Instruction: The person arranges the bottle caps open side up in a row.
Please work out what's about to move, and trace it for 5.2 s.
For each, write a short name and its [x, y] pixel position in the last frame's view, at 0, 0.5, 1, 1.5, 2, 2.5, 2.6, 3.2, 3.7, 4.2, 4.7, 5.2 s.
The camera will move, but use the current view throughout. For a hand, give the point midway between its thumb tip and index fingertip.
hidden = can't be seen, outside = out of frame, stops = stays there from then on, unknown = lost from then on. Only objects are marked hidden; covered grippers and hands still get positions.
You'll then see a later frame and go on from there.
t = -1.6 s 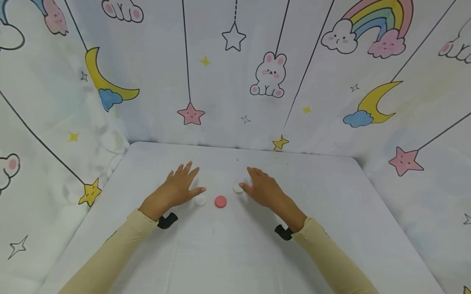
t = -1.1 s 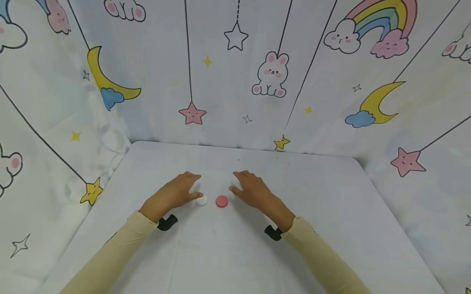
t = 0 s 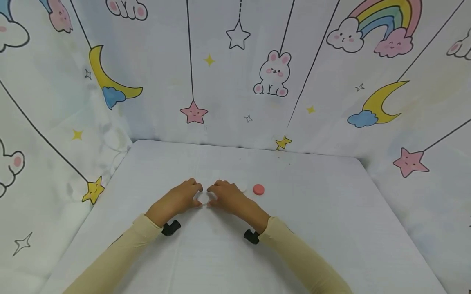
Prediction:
right hand: [209, 199] [206, 201] [206, 202] [206, 201] [206, 199] [207, 196] [207, 195] [205, 188] [206, 190] [206, 195] stops

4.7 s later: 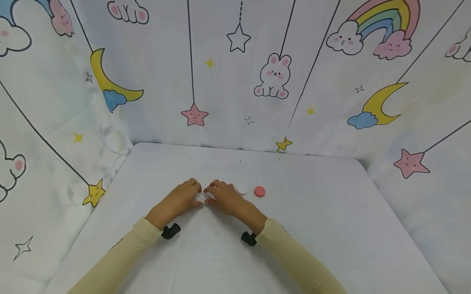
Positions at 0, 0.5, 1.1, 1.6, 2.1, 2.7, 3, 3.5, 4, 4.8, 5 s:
red bottle cap: hidden hidden hidden [224, 203] [224, 203] [224, 202] [224, 203] [224, 201] [224, 197] [223, 193] [223, 191]
left hand: [201, 201] [201, 201] [202, 202] [213, 200] [222, 205] [223, 206] [223, 205] [221, 205] [221, 203] [223, 198] [223, 198]
right hand: [206, 198] [205, 199] [207, 198] [222, 196] [226, 202] [227, 205] [226, 204] [226, 204] [228, 200] [225, 197] [224, 192]

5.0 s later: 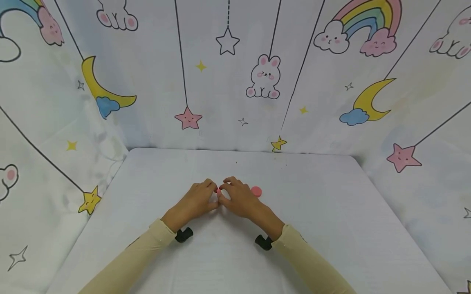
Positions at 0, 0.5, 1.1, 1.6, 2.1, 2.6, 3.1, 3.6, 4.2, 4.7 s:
left hand: [218, 199] [218, 198] [218, 200] [219, 202] [218, 203] [220, 199] [229, 194] [237, 191] stops
right hand: [220, 194] [221, 194] [223, 198] [223, 200] [222, 201] [225, 197] [237, 190] [240, 191] stops

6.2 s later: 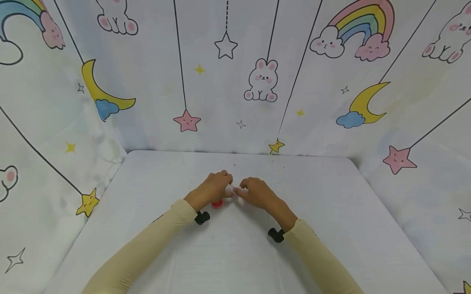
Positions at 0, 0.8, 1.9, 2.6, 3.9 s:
white bottle cap: [233, 189] [234, 186] [236, 198] [236, 201] hidden
left hand: [233, 192] [237, 188] [236, 201] [235, 204] [249, 195]
right hand: [238, 190] [238, 185] [240, 201] [239, 203] [252, 195]

